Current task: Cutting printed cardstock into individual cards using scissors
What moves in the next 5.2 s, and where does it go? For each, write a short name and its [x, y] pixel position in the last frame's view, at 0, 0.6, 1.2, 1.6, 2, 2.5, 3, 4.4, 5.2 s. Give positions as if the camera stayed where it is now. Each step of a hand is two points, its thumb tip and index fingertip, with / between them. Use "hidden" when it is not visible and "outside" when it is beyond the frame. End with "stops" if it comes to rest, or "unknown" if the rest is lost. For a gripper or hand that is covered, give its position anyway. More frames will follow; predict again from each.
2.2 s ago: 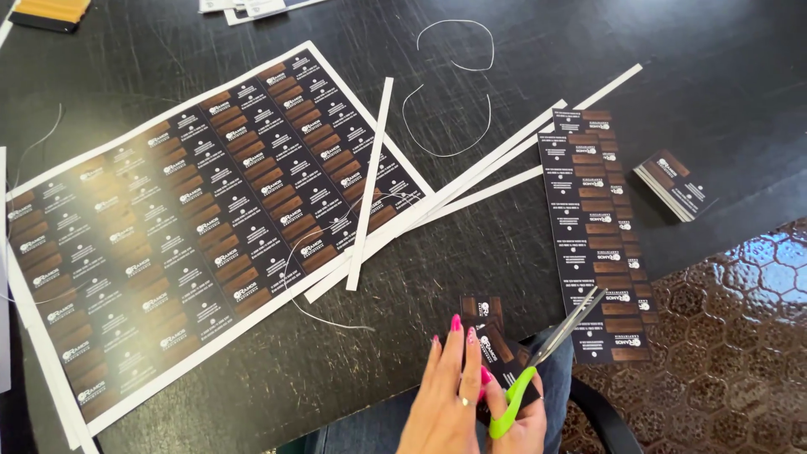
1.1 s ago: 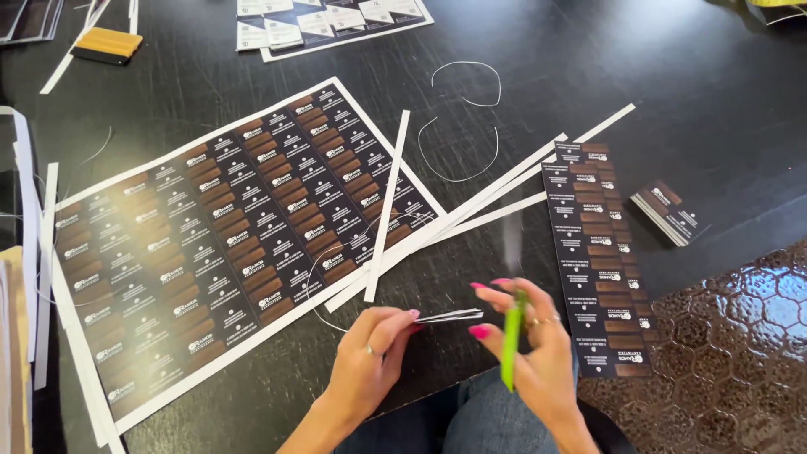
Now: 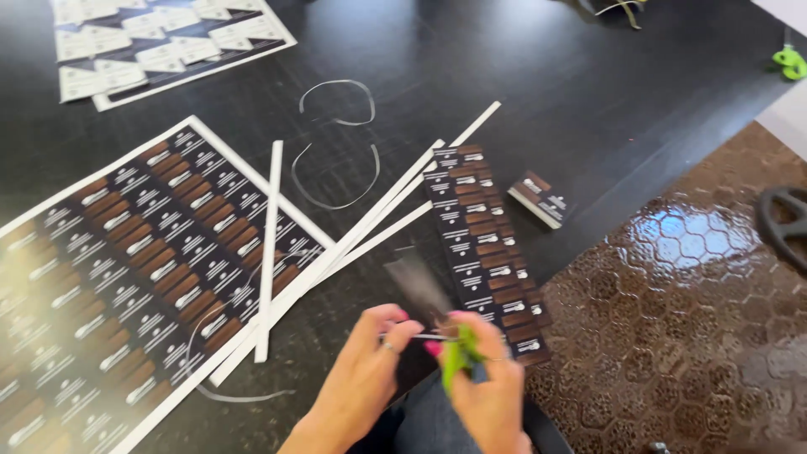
green-handled scissors: [448, 328] [587, 159] [593, 227] [457, 279] [352, 428] [301, 440] [302, 434] [306, 431] [317, 416]
small bunch of cut cards: [426, 335] [543, 185] hidden hidden hidden hidden hidden hidden hidden
printed cardstock strip: [477, 265] [482, 261] [416, 259] [211, 428] [93, 438] [96, 453] outside outside outside
left hand: [380, 359]/[415, 323] [481, 331]/[494, 362] [448, 327]/[435, 346] [330, 372]/[331, 349] [194, 406]/[214, 395] [179, 429]/[206, 424] [177, 433]/[208, 424] [183, 439]/[197, 420] [223, 435]/[227, 442]
right hand: [441, 347]/[447, 319] [575, 191]/[596, 160] [557, 239]/[570, 225] [412, 322]/[427, 288] outside/[329, 437] outside outside/[282, 435] outside outside/[291, 449]

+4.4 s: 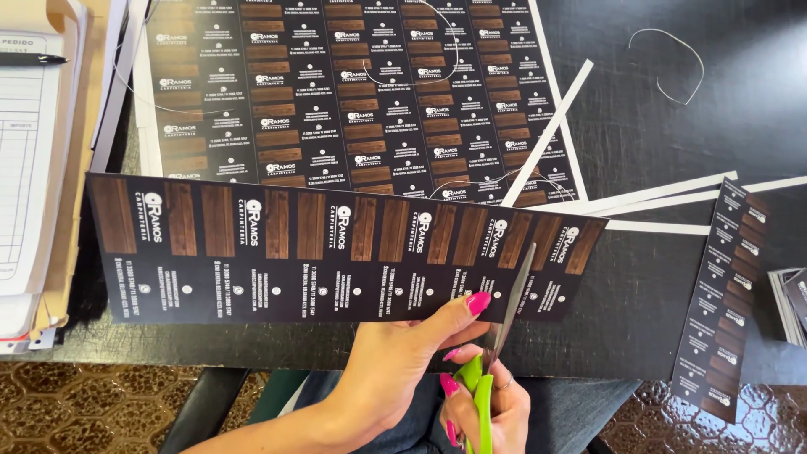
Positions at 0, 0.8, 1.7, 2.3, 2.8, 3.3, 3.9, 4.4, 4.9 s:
green-handled scissors: [490, 353] [506, 348] [509, 347] [526, 352] [601, 358] [598, 365] [500, 365] stops
printed cardstock strip: [343, 255] [363, 261] [370, 261] [432, 269] [396, 305] [406, 259] stops
left hand: [477, 302]/[472, 288] [487, 319]/[477, 325] [495, 320]/[481, 318] [543, 326]/[527, 310] [568, 355]/[544, 323] [501, 300]/[451, 317] [505, 311]/[494, 338] [497, 312]/[487, 337] [496, 312]/[483, 342]
right hand: [443, 379]/[451, 358] [455, 372]/[460, 355] [465, 370]/[461, 363] [483, 371]/[495, 359] [525, 351]/[552, 337] [559, 380]/[545, 347] [457, 407]/[469, 356] [453, 402]/[466, 353] [452, 399]/[464, 354]

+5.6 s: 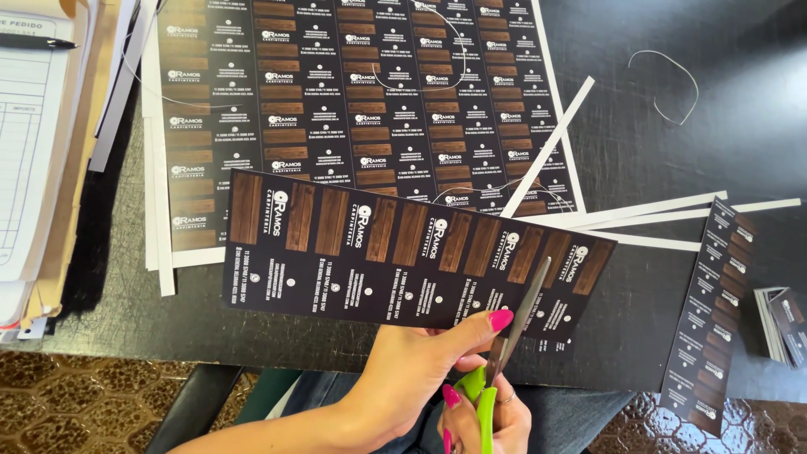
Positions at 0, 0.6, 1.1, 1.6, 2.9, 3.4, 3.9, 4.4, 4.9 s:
green-handled scissors: [494, 366] [494, 367] [496, 365] [500, 369] hidden hidden [646, 300] [504, 371] [508, 376]
printed cardstock strip: [410, 256] [412, 257] [411, 257] [418, 265] [462, 296] [469, 292] [476, 288] [430, 248] [473, 278]
left hand: [504, 320]/[494, 318] [506, 318]/[480, 347] [507, 323]/[492, 318] [513, 332]/[488, 352] [546, 327]/[521, 324] unknown

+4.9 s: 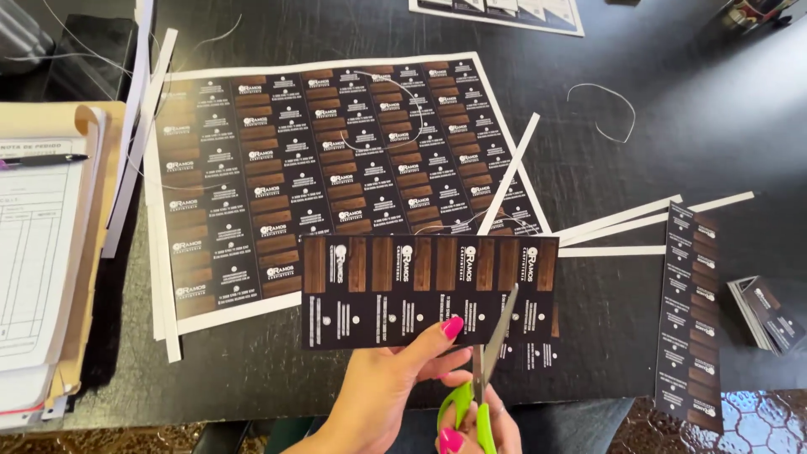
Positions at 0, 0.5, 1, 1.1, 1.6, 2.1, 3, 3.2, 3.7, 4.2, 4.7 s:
green-handled scissors: [482, 378] [488, 383] [488, 380] [489, 380] [489, 382] [493, 380] [516, 401] [515, 400] [509, 395] [586, 332] [473, 381]
printed cardstock strip: [429, 290] [424, 293] [426, 293] [427, 294] [429, 294] [429, 293] [464, 324] [466, 325] [441, 320] [451, 311] [438, 272]
left hand: [446, 306]/[440, 322] [442, 312]/[443, 323] [449, 318]/[452, 324] [449, 316]/[454, 322] [451, 322]/[463, 324] [453, 325]/[467, 321] [487, 352]/[491, 348] [490, 354]/[491, 349] [487, 358]/[485, 352] [473, 341]/[470, 318] [435, 314]/[443, 317]
right hand: outside/[398, 453] [446, 453]/[421, 423] [454, 425]/[441, 405] [457, 422]/[445, 403] [446, 414]/[445, 398] [453, 415]/[454, 400] [467, 414]/[466, 402] [466, 413]/[464, 401] [469, 410]/[466, 401] [532, 350]/[563, 322] [427, 429]/[434, 378]

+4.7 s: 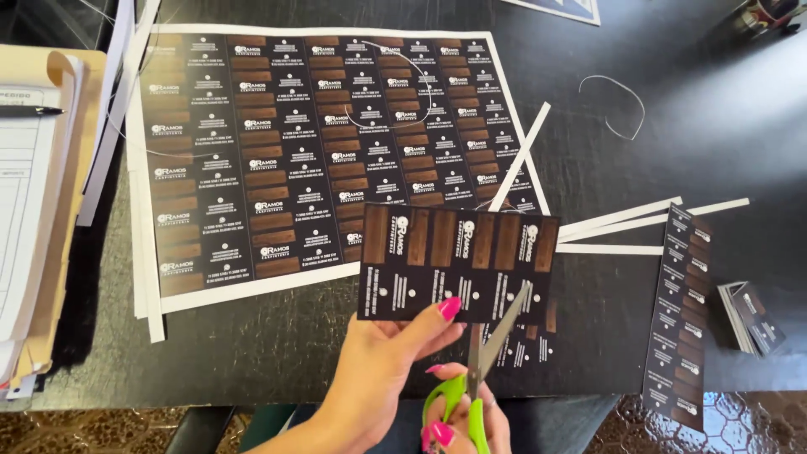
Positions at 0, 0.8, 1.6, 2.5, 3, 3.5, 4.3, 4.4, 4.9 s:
green-handled scissors: [477, 376] [485, 366] [486, 375] [502, 383] [499, 384] [493, 388] [484, 393] [486, 392] [476, 378]
printed cardstock strip: [456, 266] [467, 273] [472, 275] [495, 307] [493, 308] [447, 280] [476, 265] [479, 272] [488, 283]
left hand: [453, 310]/[458, 313] [463, 312]/[463, 307] [467, 319]/[465, 321] [490, 346]/[488, 347] [491, 348]/[490, 345] [473, 324]/[452, 347] [449, 295]/[407, 320] [450, 303]/[412, 324] [459, 318]/[444, 324]
right hand: [430, 423]/[436, 371] [445, 412]/[448, 367] [443, 402]/[442, 387] [464, 404]/[469, 382] [461, 399]/[464, 377] unknown

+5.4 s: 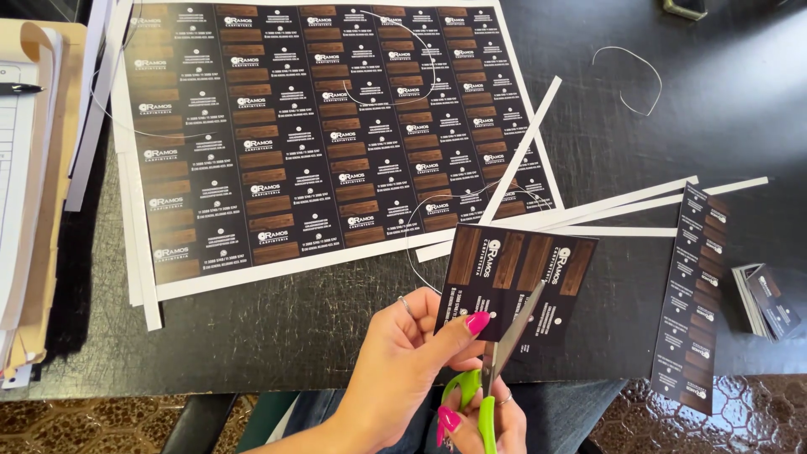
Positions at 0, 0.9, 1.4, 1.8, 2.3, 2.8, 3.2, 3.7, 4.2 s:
green-handled scissors: [490, 372] [489, 372] [492, 375] [507, 376] [508, 379] [541, 400] [650, 336] stops
printed cardstock strip: [513, 290] [515, 291] [519, 292] [534, 308] [532, 314] [488, 311] hidden hidden hidden
loose pile of cut cards: [543, 329] [543, 329] [543, 329] [543, 329] [543, 329] [543, 329] [543, 329] [591, 336] [582, 407]
left hand: [480, 321]/[462, 328] [480, 324]/[441, 339] [489, 325]/[446, 340] [500, 345]/[446, 361] [503, 344]/[447, 361] [491, 336]/[484, 337] [521, 357]/[529, 309] [606, 355]/[627, 314] [581, 438]/[612, 365]
right hand: [444, 410]/[461, 364] [444, 396]/[450, 379] [443, 396]/[451, 378] [464, 393]/[466, 383] [469, 395]/[465, 376] [497, 425]/[504, 404] [640, 382]/[660, 345] [569, 409]/[536, 382] [575, 431]/[565, 401]

